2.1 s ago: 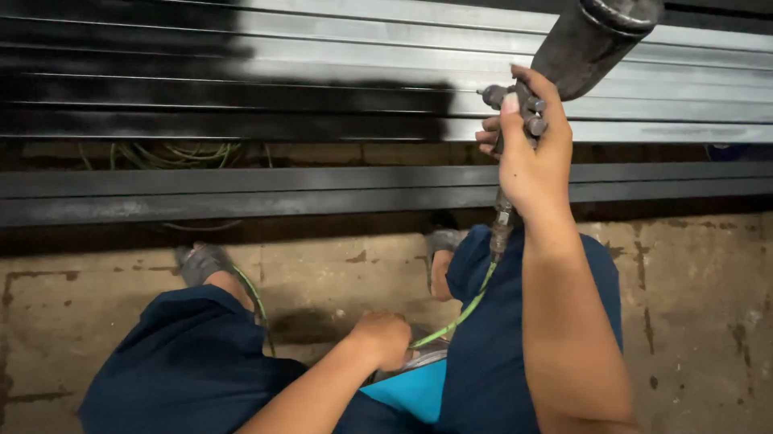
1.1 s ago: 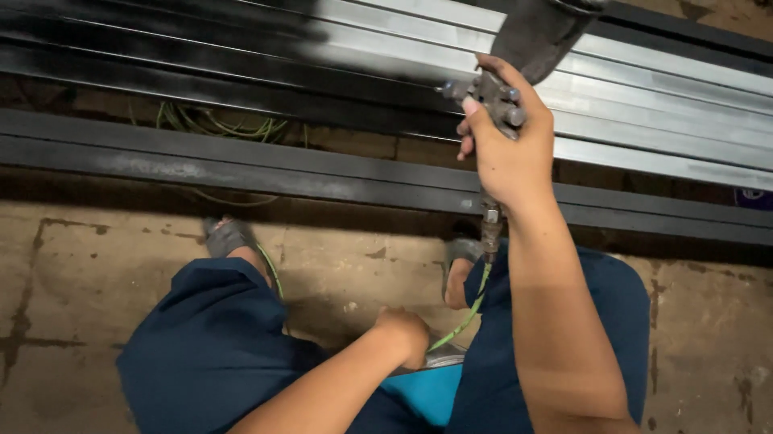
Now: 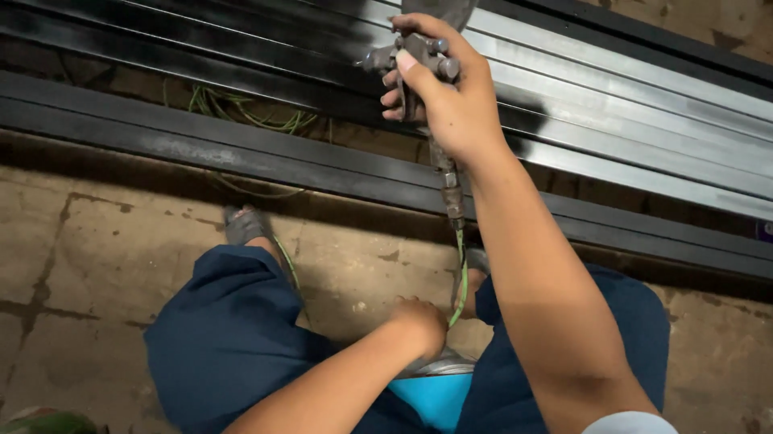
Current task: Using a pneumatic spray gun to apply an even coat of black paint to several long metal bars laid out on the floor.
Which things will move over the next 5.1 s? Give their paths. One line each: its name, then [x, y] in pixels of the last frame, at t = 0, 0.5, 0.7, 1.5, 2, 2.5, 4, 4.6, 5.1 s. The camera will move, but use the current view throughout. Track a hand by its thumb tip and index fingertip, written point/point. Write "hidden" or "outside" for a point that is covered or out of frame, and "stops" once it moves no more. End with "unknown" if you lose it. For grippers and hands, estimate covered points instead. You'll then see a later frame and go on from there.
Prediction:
metal spray gun with paint cup: [423, 60] [418, 55] [424, 60] [493, 84] [539, 103] [594, 120] [573, 99] [530, 82] [484, 74]
green air hose: [455, 317] [453, 315] [453, 315] [458, 333] [458, 344] [460, 348] [463, 344] [463, 338] [461, 332]
left hand: [428, 347]/[439, 325] [430, 343]/[434, 321] [431, 348]/[433, 322] [428, 352]/[433, 339] [427, 355]/[420, 364] [454, 363]/[425, 357] [461, 358]/[425, 360] [448, 353]/[438, 341] [442, 350]/[436, 345]
right hand: [404, 57]/[391, 28] [399, 55]/[390, 22] [406, 59]/[397, 28] [473, 85]/[470, 50] [519, 102]/[519, 70] [574, 114]/[579, 87] [554, 97]/[558, 66] [505, 82]/[505, 46] [460, 75]/[459, 36]

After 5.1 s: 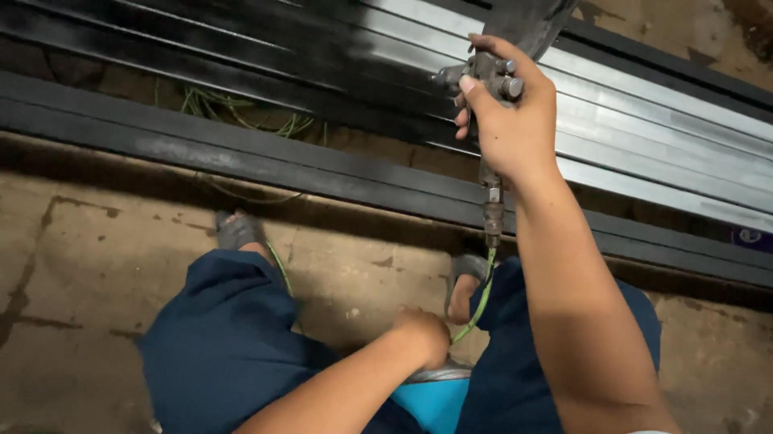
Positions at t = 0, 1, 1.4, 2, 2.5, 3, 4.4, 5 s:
metal spray gun with paint cup: [490, 80] [431, 52] [447, 58] [557, 111] [649, 101] [656, 109] [499, 2] [525, 31]
green air hose: [460, 335] [456, 317] [457, 319] [460, 348] [482, 337] [490, 333] [473, 287] [473, 300]
left hand: [442, 353]/[435, 348] [433, 350]/[434, 315] [430, 351]/[435, 319] [432, 361]/[432, 359] [474, 346]/[449, 354] [496, 339]/[472, 344] [476, 291]/[460, 306] [477, 315]/[453, 320]
right hand: [467, 80]/[467, 43] [406, 52]/[411, 18] [421, 59]/[421, 29] [538, 112]/[539, 83] [643, 84]/[639, 70] [636, 108]/[638, 85] [478, 2]/outside [499, 33]/[491, 6]

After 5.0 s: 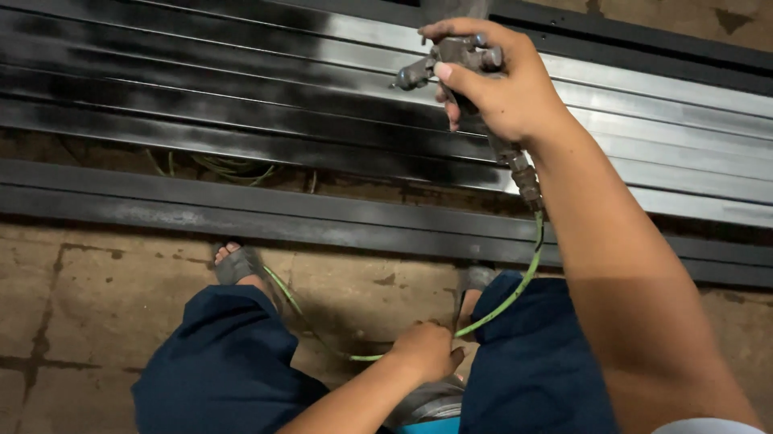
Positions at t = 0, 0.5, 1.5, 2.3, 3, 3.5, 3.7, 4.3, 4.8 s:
metal spray gun with paint cup: [465, 63] [539, 86] [686, 122] [528, 72] [389, 29] [420, 42] [452, 53] [580, 90] [662, 114]
green air hose: [464, 332] [468, 345] [477, 377] [462, 373] [459, 351] [459, 354] [462, 356] [464, 372] [464, 374]
left hand: [466, 350]/[444, 353] [465, 364]/[440, 364] [477, 387]/[440, 385] [457, 387]/[440, 383] [449, 359]/[441, 344] [447, 363]/[441, 353] [450, 365]/[442, 356] [459, 378]/[439, 374] [459, 380]/[439, 377]
right hand: [435, 68]/[424, 38] [517, 91]/[507, 61] [655, 119]/[656, 92] [499, 75]/[492, 44] [362, 17]/[373, 22] [392, 42]/[411, 36] [427, 53]/[418, 25] [551, 90]/[550, 61] [638, 108]/[639, 83]

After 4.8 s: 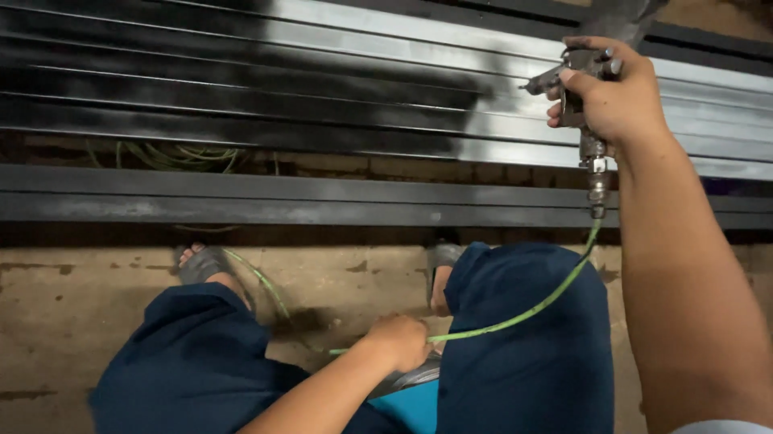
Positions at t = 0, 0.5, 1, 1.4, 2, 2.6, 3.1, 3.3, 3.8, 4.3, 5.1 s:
metal spray gun with paint cup: [585, 75] [516, 49] [380, 14] [329, 14] [362, 20] [435, 33] [485, 45] [510, 48] [566, 61] [556, 58] [440, 39]
green air hose: [440, 339] [440, 340] [426, 321] [421, 308] [423, 313] [427, 323] [428, 329] stops
left hand: [435, 344]/[416, 345] [432, 350]/[416, 350] [419, 331]/[410, 325] [408, 317]/[402, 306] [406, 326]/[402, 307] [422, 333]/[406, 324] [430, 336]/[407, 330] [430, 338]/[407, 335] [417, 335]/[408, 344] [421, 338]/[409, 348] [408, 343]/[409, 339]
right hand: [565, 71]/[564, 49] [489, 49]/[488, 20] [348, 6]/[361, 14] outside [337, 1]/[340, 5] [412, 21]/[418, 21] [461, 38]/[473, 46] [491, 43]/[501, 40] [545, 58]/[552, 36] [536, 52]/[544, 38] [419, 22]/[422, 28]

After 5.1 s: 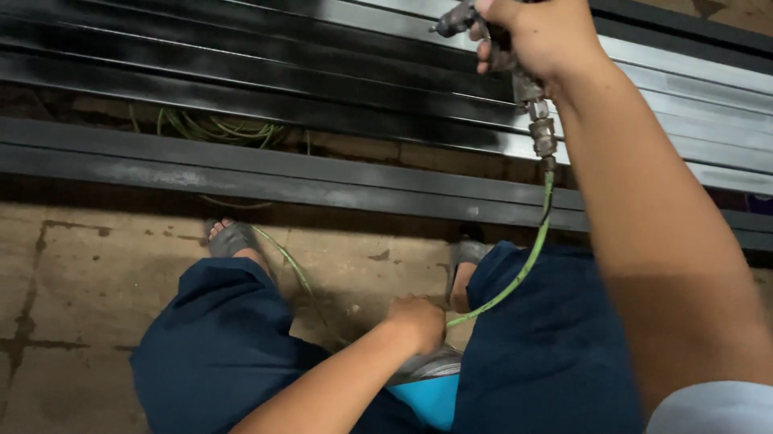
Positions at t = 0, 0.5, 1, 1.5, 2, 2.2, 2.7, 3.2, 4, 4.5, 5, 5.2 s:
metal spray gun with paint cup: [502, 24] [429, 22] [409, 31] [480, 34] [551, 42] [528, 32] [415, 25] [376, 31] [467, 30] [549, 37] [621, 55] [615, 57]
green air hose: [457, 321] [454, 308] [452, 308] [454, 324] [457, 332] [457, 330] [447, 302] [444, 302] [448, 312] [451, 319] stops
left hand: [432, 334]/[431, 331] [451, 318]/[434, 306] [434, 330]/[427, 302] [437, 337]/[430, 317] [451, 341]/[431, 335] [448, 341]/[433, 329] [427, 321]/[418, 296] [427, 330]/[419, 292] [426, 334]/[421, 303] [418, 338]/[425, 309] [424, 332]/[424, 325] [428, 329]/[425, 326]
right hand: [483, 5]/[485, 12] outside [386, 6]/[388, 10] [458, 21]/[469, 25] [530, 40]/[536, 35] [504, 28]/[510, 37] outside [357, 2]/[350, 11] [450, 12]/[453, 19] [529, 33]/[536, 34] [609, 55]/[613, 26] [597, 57]/[600, 32]

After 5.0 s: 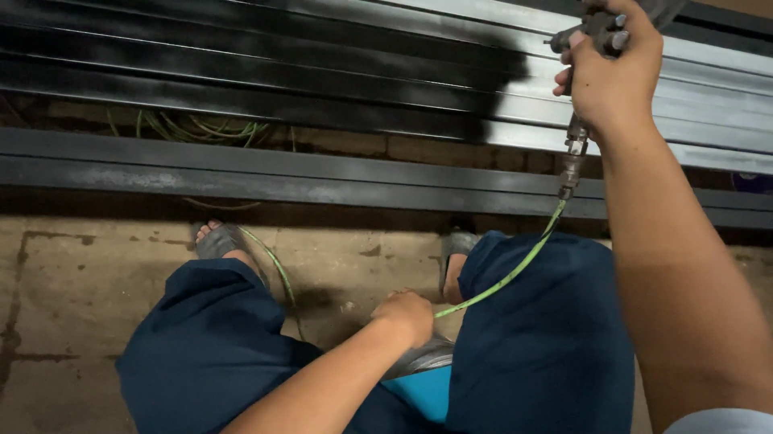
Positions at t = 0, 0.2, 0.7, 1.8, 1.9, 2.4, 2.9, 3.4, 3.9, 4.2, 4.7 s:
metal spray gun with paint cup: [597, 36] [590, 38] [541, 25] [374, 27] [365, 29] [370, 31] [433, 24] [511, 29] [592, 34] [614, 35] [574, 25]
green air hose: [446, 312] [445, 314] [443, 314] [439, 296] [438, 295] [435, 292] [440, 301] [439, 308] stops
left hand: [416, 325]/[416, 318] [419, 322]/[417, 319] [414, 328]/[415, 312] [419, 323]/[413, 285] [420, 325]/[411, 283] [419, 321]/[410, 281] [420, 323]/[414, 289] [412, 322]/[414, 304] [417, 317]/[417, 314] stops
right hand: [584, 37]/[587, 7] [573, 40]/[574, 13] [523, 25]/[536, 25] [355, 5]/[353, 11] [349, 5]/[338, 7] outside [419, 7]/[416, 10] [497, 11]/[506, 13] [574, 33]/[590, 19] [600, 33]/[614, 28] [560, 21]/[569, 27]

